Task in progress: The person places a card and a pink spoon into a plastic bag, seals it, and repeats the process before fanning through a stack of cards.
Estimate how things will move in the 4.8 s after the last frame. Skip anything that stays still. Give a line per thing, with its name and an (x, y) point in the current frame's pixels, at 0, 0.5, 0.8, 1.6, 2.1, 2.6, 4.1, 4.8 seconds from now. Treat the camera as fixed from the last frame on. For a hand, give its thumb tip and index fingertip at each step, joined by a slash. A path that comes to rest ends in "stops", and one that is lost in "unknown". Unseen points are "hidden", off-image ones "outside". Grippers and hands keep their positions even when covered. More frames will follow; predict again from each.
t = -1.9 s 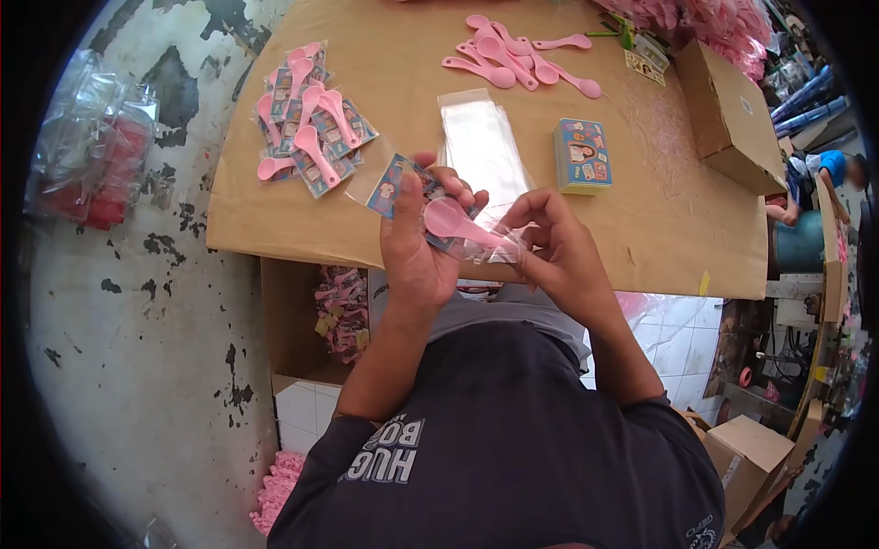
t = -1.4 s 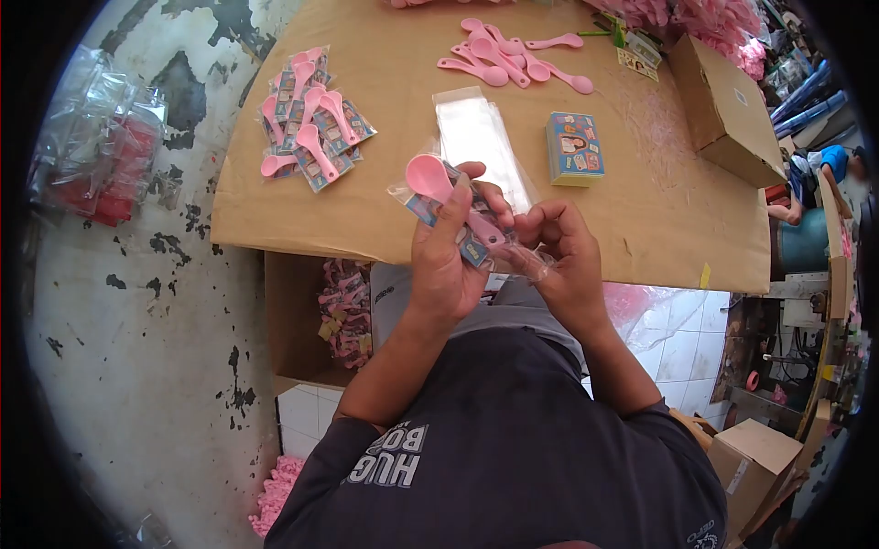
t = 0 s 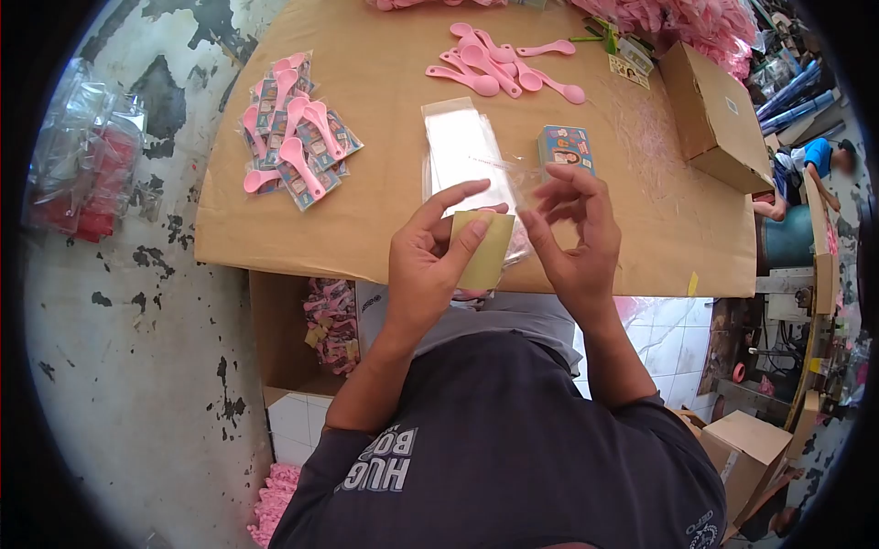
pink plastic spoon: (481, 247) hidden hidden hidden hidden hidden (348, 103) (348, 103)
clear bag with blue picture card: (481, 247) (489, 261) (500, 261) (485, 252) (499, 270) (490, 256) (349, 110) (349, 110)
blue picture card: (567, 148) (567, 148) (567, 148) (567, 148) (567, 148) (567, 148) (588, 142) (501, 186)
clear plastic bag: (464, 162) (464, 162) (464, 162) (464, 162) (464, 162) (464, 162) (382, 134) (418, 164)
left hand: (487, 215)/(487, 179) (495, 247)/(491, 181) (503, 254)/(499, 191) (460, 227)/(469, 207) (465, 249)/(472, 243) (478, 264)/(475, 225) (394, 156)/(392, 160) (436, 166)/(437, 157)
right hand: (527, 212)/(549, 168) (521, 193)/(520, 174) (558, 173)/(563, 159) (512, 224)/(505, 213) (542, 233)/(533, 237) (509, 244)/(529, 193) (589, 154)/(582, 146) (512, 195)/(504, 193)

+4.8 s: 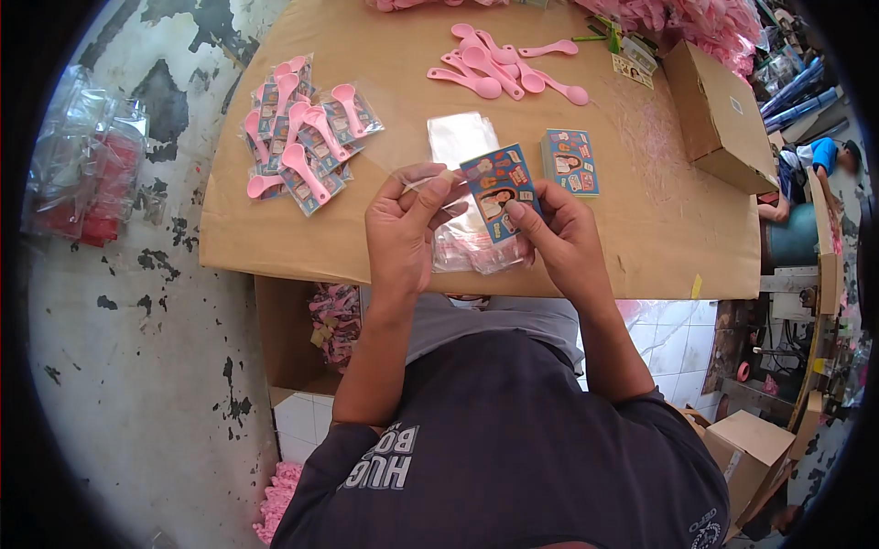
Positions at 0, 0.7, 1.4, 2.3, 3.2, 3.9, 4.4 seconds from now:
blue picture card: (503, 192) (501, 218) (527, 202) (505, 231) (515, 237) (516, 235) (506, 237)
clear plastic bag: (419, 172) (419, 193) (434, 168) (433, 190) (451, 199) stops
left hand: (437, 173)/(438, 163) (443, 195)/(447, 171) (466, 194)/(469, 175) (465, 201)/(471, 180) (494, 206)/(499, 185) (491, 204)/(490, 174) (513, 216)/(516, 195)
right hand: (514, 201)/(506, 199) (503, 225)/(500, 223) (534, 212)/(527, 206) (512, 239)/(509, 236) (521, 243)/(517, 241) (522, 239)/(519, 239) (522, 240)/(511, 226)

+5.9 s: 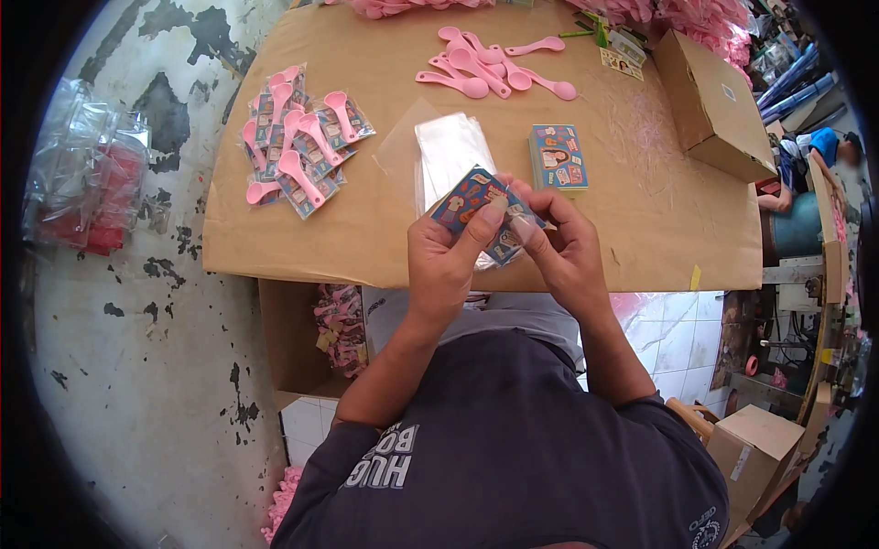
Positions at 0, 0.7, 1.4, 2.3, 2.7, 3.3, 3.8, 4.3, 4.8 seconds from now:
pink plastic spoon: (551, 85) (551, 85) (551, 85) (551, 85) (539, 69) (570, 142) (453, 198) (416, 185) (420, 182)
blue picture card: (482, 215) (446, 211) (407, 208) (345, 208) (355, 202) (335, 198) (349, 166) (381, 169) (418, 183)
clear plastic bag: (450, 181) (459, 222) (426, 230) (366, 221) (373, 215) (350, 205) (366, 171) (399, 178) (430, 200)
left hand: (494, 206)/(503, 179) (441, 185)/(440, 128) (415, 223)/(440, 165) (339, 193)/(365, 177) (351, 190)/(375, 177) (316, 189)/(344, 163) (320, 162)/(353, 126) (357, 161)/(397, 131) (408, 165)/(447, 150)
right hand: (519, 213)/(515, 206) (473, 220)/(499, 222) (441, 238)/(461, 207) (540, 97)/(538, 83) (533, 63)/(520, 47) (600, 110)/(602, 95) (507, 190)/(512, 187) (476, 208)/(480, 192) (461, 222)/(463, 187)

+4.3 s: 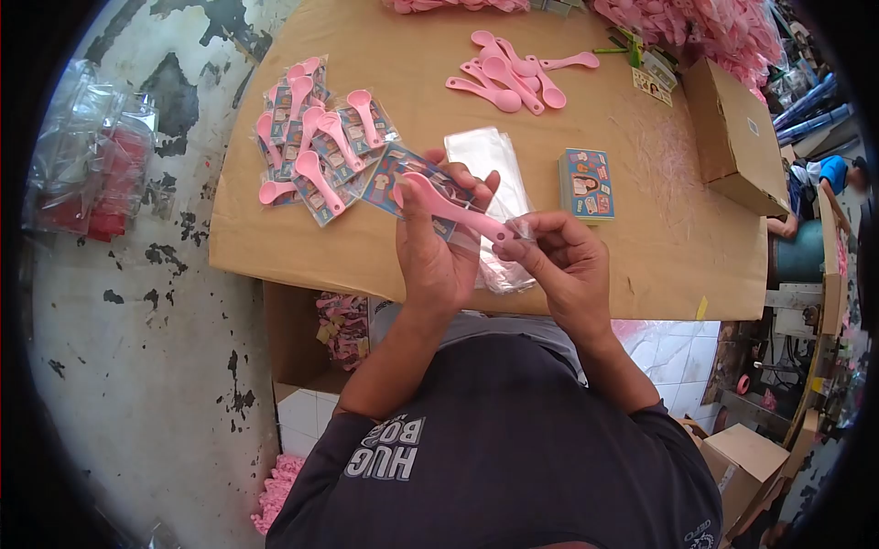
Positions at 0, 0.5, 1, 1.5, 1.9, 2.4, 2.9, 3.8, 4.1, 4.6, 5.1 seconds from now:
pink plastic spoon: (450, 209) (450, 202) (461, 223) (518, 231) (500, 245) (528, 269) (521, 260) (507, 244) (500, 252) (505, 250) (386, 176)
blue picture card: (416, 192) (452, 205) (464, 227) (515, 262) (499, 282) (516, 292) (492, 289) (510, 280) (502, 279) (507, 279) (395, 171)
clear plastic bag: (435, 203) (464, 224) (479, 253) (516, 253) (500, 265) (520, 279) (494, 279) (510, 276) (502, 275) (507, 276) (396, 169)
left hand: (393, 183)/(434, 150) (443, 187)/(482, 173) (466, 205)/(507, 185) (493, 240)/(504, 186) (505, 240)/(500, 191) (527, 270)/(523, 201) (490, 246)/(492, 234) (483, 241)/(495, 230) (468, 243)/(479, 241) (503, 269)/(499, 225) (387, 186)/(375, 160)
right hand: (512, 242)/(516, 223) (495, 252)/(503, 221) (509, 245)/(485, 228) (536, 236)/(534, 219) (549, 212)/(563, 188) (549, 209)/(551, 196) (649, 197)/(652, 202) (546, 247)/(529, 244) (549, 257)/(521, 256) (526, 262)/(525, 252) (534, 255)/(545, 197)

